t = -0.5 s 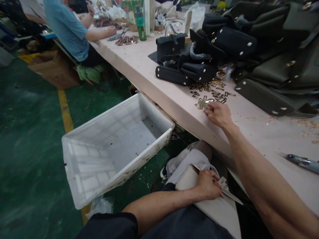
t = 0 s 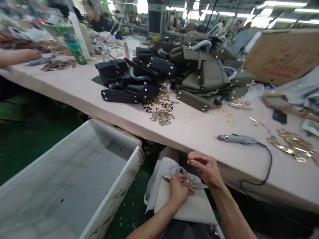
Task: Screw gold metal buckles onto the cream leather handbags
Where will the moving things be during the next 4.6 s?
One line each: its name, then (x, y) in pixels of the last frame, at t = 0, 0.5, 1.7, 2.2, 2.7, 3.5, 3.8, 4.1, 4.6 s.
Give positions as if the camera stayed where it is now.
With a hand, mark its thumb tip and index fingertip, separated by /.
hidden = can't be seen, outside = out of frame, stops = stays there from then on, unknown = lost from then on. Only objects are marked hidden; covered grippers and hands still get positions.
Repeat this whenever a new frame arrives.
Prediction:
gold metal buckle: (189, 160) (201, 180) (198, 181) (197, 181) (196, 181) (197, 181) (197, 181) (197, 181) (195, 182)
cream leather handbag: (183, 203) (191, 201) (194, 205) (193, 206) (193, 206) (197, 206) (198, 205) (198, 203) (193, 203)
left hand: (191, 180)/(190, 181) (197, 181)/(198, 180) (197, 183)/(199, 180) (198, 182)/(198, 179) (197, 182)/(197, 179) (203, 183)/(200, 182) (202, 183)/(197, 182) (202, 183)/(198, 183) (199, 181)/(195, 182)
right hand: (192, 162)/(191, 158) (204, 182)/(202, 178) (202, 178)/(199, 178) (201, 178)/(198, 176) (200, 180)/(196, 176) (198, 178)/(195, 177) (203, 172)/(200, 169) (244, 144)/(251, 148) (240, 131)/(252, 136)

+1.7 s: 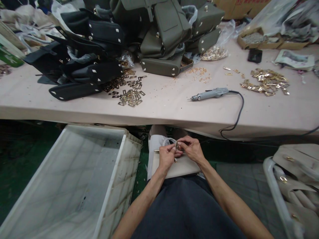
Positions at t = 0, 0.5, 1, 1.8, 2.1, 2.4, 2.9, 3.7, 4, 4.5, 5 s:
grey electric screwdriver: (210, 94) (210, 94) (210, 94) (210, 94) (210, 94) (210, 94) (210, 90) (194, 88) (193, 88) stops
cream leather handbag: (176, 165) (176, 166) (175, 166) (177, 165) (178, 164) (178, 163) (175, 164) (172, 162) stops
left hand: (178, 147)/(180, 144) (177, 146)/(179, 144) (176, 147)/(178, 144) (179, 146)/(179, 146) (178, 146)/(177, 147) (178, 146)/(178, 147) (176, 146)/(176, 148) stops
right hand: (179, 142)/(177, 143) (178, 142)/(176, 141) (177, 144)/(174, 142) (176, 143)/(174, 143) (178, 136)/(177, 135) (211, 97)/(219, 99) (208, 85)/(220, 87) (195, 78)/(197, 81) (192, 78)/(196, 81) stops

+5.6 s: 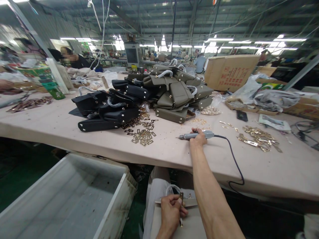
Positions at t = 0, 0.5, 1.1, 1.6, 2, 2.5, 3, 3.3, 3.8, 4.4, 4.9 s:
grey electric screwdriver: (197, 135) (198, 136) (198, 136) (199, 136) (200, 137) (202, 138) (206, 135) (202, 133) stops
right hand: (197, 129)/(200, 131) (198, 129)/(201, 132) (198, 130)/(201, 132) (199, 130)/(202, 132) (200, 130)/(203, 133) (202, 131)/(206, 134) (206, 128)/(209, 130) (202, 128)/(206, 130) unknown

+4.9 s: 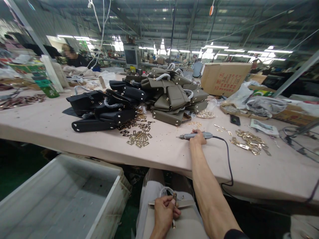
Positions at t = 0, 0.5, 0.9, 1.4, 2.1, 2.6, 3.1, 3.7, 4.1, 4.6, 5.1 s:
grey electric screwdriver: (196, 135) (196, 136) (196, 136) (209, 148) (201, 187) (200, 187) (192, 189) (185, 187) (223, 163) (205, 137) (201, 136)
gold metal buckle: (175, 197) (175, 197) (175, 197) (175, 197) (177, 199) (176, 199) (176, 200) (177, 205) (178, 200) (176, 198) (175, 196)
cream leather handbag: (176, 222) (176, 223) (176, 224) (177, 224) (179, 229) (179, 229) (178, 229) (177, 238) (179, 233) (179, 227) (177, 220)
left hand: (178, 197)/(177, 199) (178, 196)/(176, 199) (178, 197)/(177, 200) (178, 197)/(178, 201) (178, 200)/(178, 203) (179, 200)/(178, 203) (178, 203)/(179, 204) (178, 206)/(180, 209) (181, 200)/(180, 201) (180, 199)/(178, 200) (178, 197)/(177, 198)
right hand: (197, 130)/(201, 133) (197, 130)/(201, 134) (197, 130)/(203, 135) (207, 140)/(210, 143) (194, 176)/(197, 178) (191, 175)/(194, 179) (179, 182)/(183, 181) (171, 186)/(175, 186) (222, 155)/(220, 156) (208, 127)/(208, 132) (200, 129)/(203, 131)

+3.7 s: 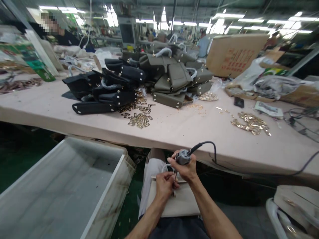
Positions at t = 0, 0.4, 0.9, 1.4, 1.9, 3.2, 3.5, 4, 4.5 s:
grey electric screwdriver: (182, 158) (222, 136) (206, 116) (201, 116) (201, 115) (202, 116) (207, 119) (210, 147) (199, 162)
gold metal buckle: (175, 174) (176, 170) (175, 169) (174, 168) stops
cream leather handbag: (174, 197) (177, 193) (177, 190) (175, 185) (175, 183) (175, 185) (175, 186) stops
left hand: (177, 174)/(178, 177) (179, 170)/(178, 171) (178, 169)/(177, 170) (177, 167)/(175, 170) (176, 166)/(175, 169) (177, 166)/(175, 168) (177, 166)/(176, 168) (177, 168)/(176, 166) (176, 169)/(177, 167)
right hand: (170, 157)/(174, 157) (221, 128)/(219, 130) (209, 107)/(209, 111) (201, 109)/(204, 111) (200, 109)/(203, 112) (201, 109)/(204, 112) (208, 109)/(208, 114) (208, 137)/(211, 140) (197, 152)/(199, 154)

